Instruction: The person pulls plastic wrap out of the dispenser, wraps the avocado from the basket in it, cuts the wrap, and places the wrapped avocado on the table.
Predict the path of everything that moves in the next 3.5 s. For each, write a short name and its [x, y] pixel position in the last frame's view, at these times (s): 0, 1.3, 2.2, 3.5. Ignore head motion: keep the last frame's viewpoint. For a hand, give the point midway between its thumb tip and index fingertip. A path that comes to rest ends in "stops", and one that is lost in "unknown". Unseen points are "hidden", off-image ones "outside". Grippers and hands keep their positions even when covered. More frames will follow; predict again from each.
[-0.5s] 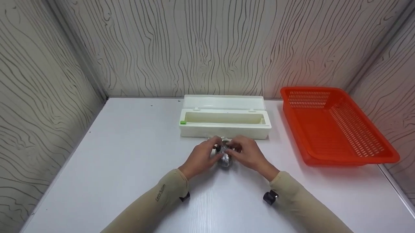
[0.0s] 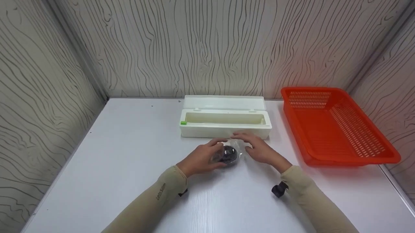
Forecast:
left hand: [229, 163] [233, 159] [237, 162] [226, 160]
right hand: [244, 147] [235, 160] [236, 151] [264, 124]

